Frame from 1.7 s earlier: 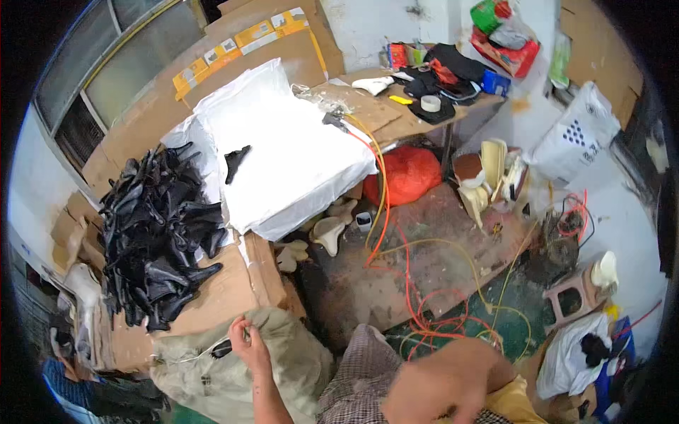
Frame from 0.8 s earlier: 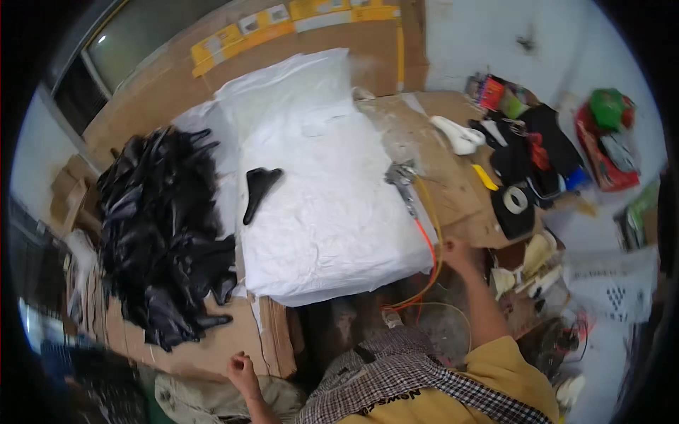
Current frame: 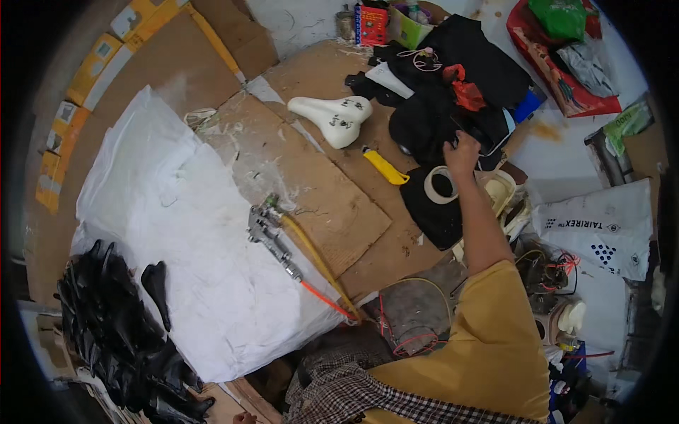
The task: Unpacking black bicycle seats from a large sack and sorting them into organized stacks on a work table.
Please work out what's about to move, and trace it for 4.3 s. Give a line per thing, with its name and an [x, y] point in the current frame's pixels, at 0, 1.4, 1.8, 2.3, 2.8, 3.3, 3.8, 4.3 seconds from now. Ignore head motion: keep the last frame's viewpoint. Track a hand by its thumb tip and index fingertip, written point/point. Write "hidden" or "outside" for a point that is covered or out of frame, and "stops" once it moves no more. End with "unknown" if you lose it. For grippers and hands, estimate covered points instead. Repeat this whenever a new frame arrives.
left hand: [246, 411]/[248, 414] [212, 283]/[211, 282] [254, 283]/[242, 278] [262, 289]/[249, 283] [256, 283]/[248, 275] [223, 287]/[237, 303] [205, 316]/[225, 328] [207, 359]/[221, 361]
right hand: [448, 144]/[459, 132] [301, 226]/[298, 217] [251, 285]/[252, 287] [258, 285]/[263, 281] [267, 276]/[273, 271] [286, 305]/[292, 299] [294, 300]/[294, 294] [339, 274]/[341, 273]

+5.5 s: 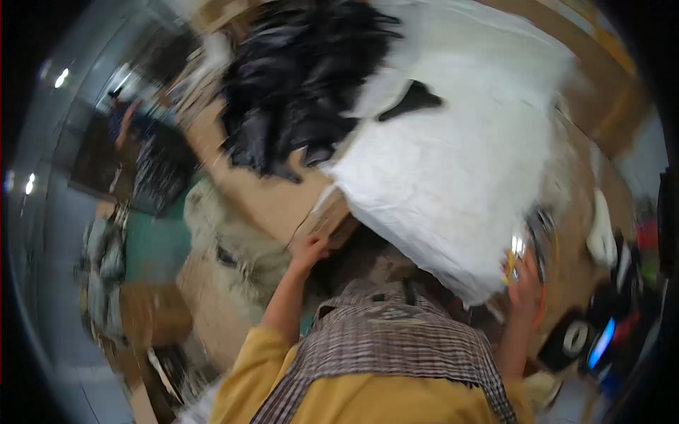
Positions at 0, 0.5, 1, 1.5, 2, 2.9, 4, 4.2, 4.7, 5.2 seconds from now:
yellow utility knife: [515, 258] [460, 251] [493, 194] [510, 185] [499, 179] [256, 229] [188, 190] [193, 198] [201, 214] [188, 206]
black bicycle seat: [414, 100] [414, 100] [414, 100] [518, 60] [519, 77] stops
large green woven sack of seats: [236, 246] [236, 246] [236, 246] [236, 246] [236, 246] [236, 246] [236, 246] [205, 252] [201, 256] [197, 254]
left hand: [322, 243]/[324, 247] [354, 225]/[355, 223] [404, 115]/[404, 105] [496, 53]/[497, 49] [449, 87]/[448, 86] [229, 308]/[229, 308] [193, 215]/[188, 213] [193, 211]/[189, 210] [186, 220]/[187, 222] [172, 236]/[173, 237]
right hand: [513, 256]/[514, 243] [453, 256]/[454, 247] [490, 206]/[489, 199] [507, 194]/[506, 189] [498, 195]/[497, 182] [270, 232]/[266, 217] [196, 191]/[195, 186] [201, 199]/[199, 193] [210, 218]/[208, 213] [194, 209]/[194, 204]

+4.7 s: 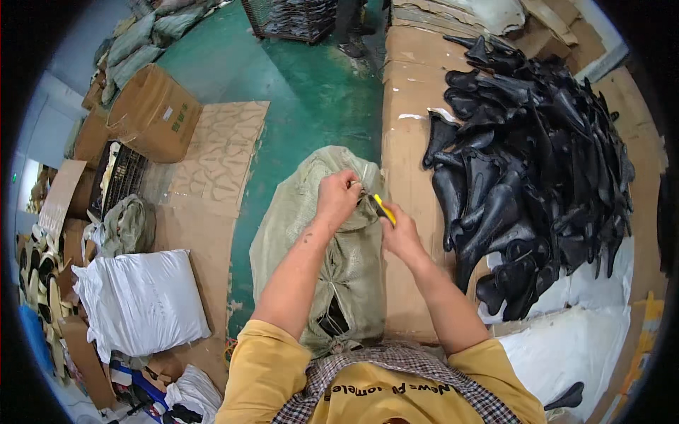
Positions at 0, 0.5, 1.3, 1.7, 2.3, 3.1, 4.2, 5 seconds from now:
yellow utility knife: [383, 210] [394, 196] [388, 222] [356, 349] [362, 317] [360, 388] [321, 395] [283, 383]
large green woven sack of seats: [324, 249] [340, 282] [336, 273] [333, 303] [341, 327] [330, 337] [318, 347] [306, 337]
left hand: [359, 186]/[355, 185] [321, 184]/[319, 185] [306, 268]/[292, 258] [263, 271]/[259, 267] [298, 319]/[300, 311] [273, 347]/[274, 334] [262, 385]/[255, 384] [225, 364]/[223, 363]
right hand: [382, 221]/[385, 207] [391, 203]/[393, 188] [386, 231]/[385, 216] [356, 361]/[353, 343] [359, 328]/[361, 311] [359, 395]/[356, 380] [321, 406]/[323, 389] [277, 394]/[281, 385]

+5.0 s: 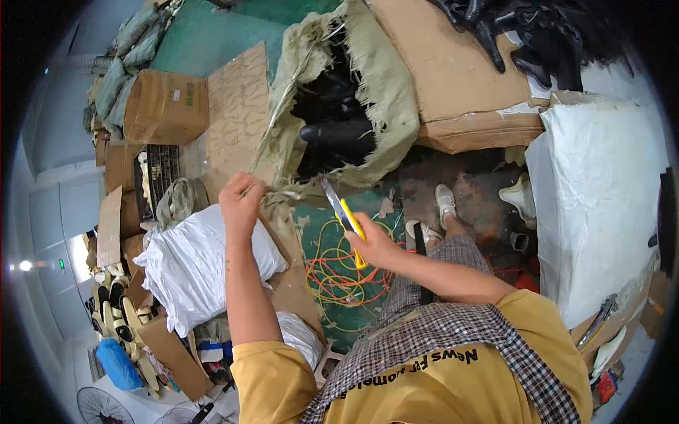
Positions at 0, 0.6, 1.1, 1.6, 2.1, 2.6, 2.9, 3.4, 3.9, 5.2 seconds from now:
yellow utility knife: [348, 222] [327, 330] [335, 272] [391, 84] [328, 16] outside [302, 15] [307, 1] outside [468, 26]
large green woven sack of seats: [337, 104] [327, 113] [332, 108] [343, 102] [339, 86] [327, 75] [316, 77] [320, 82] [324, 95] [349, 89]
left hand: [259, 189]/[258, 191] [224, 161]/[218, 164] [208, 160]/[206, 158] [290, 65]/[264, 63] [285, 23]/[282, 25] outside/[256, 3] [237, 5]/[232, 10] [224, 14]/[219, 18] [188, 60]/[189, 64] [331, 176]/[324, 169]
right hand: [343, 240]/[346, 228] [317, 324]/[310, 304] [337, 284]/[337, 273] [392, 96]/[389, 87] [328, 14]/[327, 12] outside [301, 9]/[297, 7] outside outside [465, 32]/[464, 29]

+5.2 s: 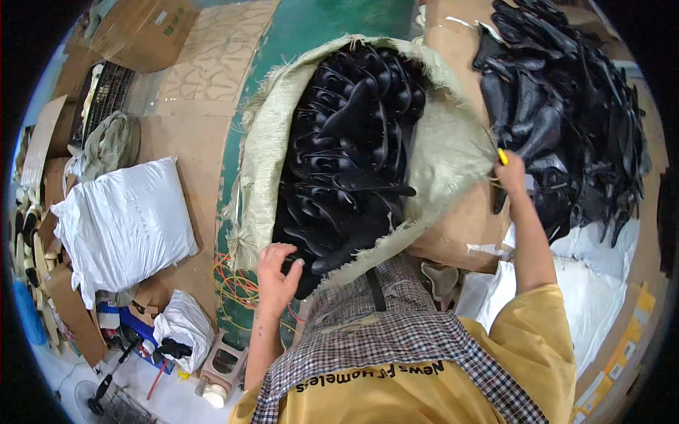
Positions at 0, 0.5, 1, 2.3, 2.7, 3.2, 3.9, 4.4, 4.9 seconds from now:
yellow utility knife: [502, 157] [445, 189] [435, 245] [464, 412] hidden hidden hidden hidden hidden
large green woven sack of seats: [355, 164] [356, 175] [357, 184] [358, 184] [358, 184] [358, 184] [344, 175] [344, 159] [346, 170]
left hand: [299, 264]/[293, 253] [347, 283]/[348, 255] [358, 311]/[371, 290] [371, 283]/[360, 274] [366, 267]/[365, 273] [345, 306]/[349, 302] [393, 264]/[378, 268] [395, 256]/[395, 257] [381, 271]/[385, 265]
right hand: [495, 161]/[497, 156] [430, 188]/[440, 169] [426, 243]/[430, 243] [478, 388]/[486, 389] [461, 262]/[463, 250] [413, 190]/[415, 171] [415, 168]/[430, 161] [411, 130]/[413, 136] [435, 152]/[427, 158]

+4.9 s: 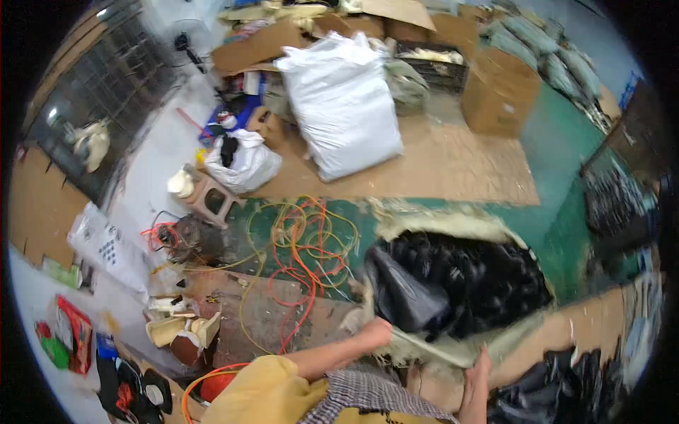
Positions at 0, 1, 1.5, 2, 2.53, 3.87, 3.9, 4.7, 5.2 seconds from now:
large green woven sack of seats: [456, 284] [428, 289] [425, 283] [421, 277] [425, 276] [433, 281] [432, 280] [440, 277] [431, 269]
left hand: [385, 335]/[388, 337] [344, 296]/[341, 293] [360, 273]/[348, 266] [362, 274]/[356, 273] [364, 282]/[357, 281] [366, 241]/[371, 248] [362, 240]/[366, 248] [365, 207]/[377, 205] [342, 189]/[345, 187]
right hand: [486, 342]/[476, 341] [460, 362]/[465, 365] [441, 345]/[451, 327] [448, 354]/[448, 347] [449, 357]/[453, 347] [457, 370]/[464, 368] [455, 369]/[461, 368] [438, 360]/[439, 359] [434, 357]/[435, 356]

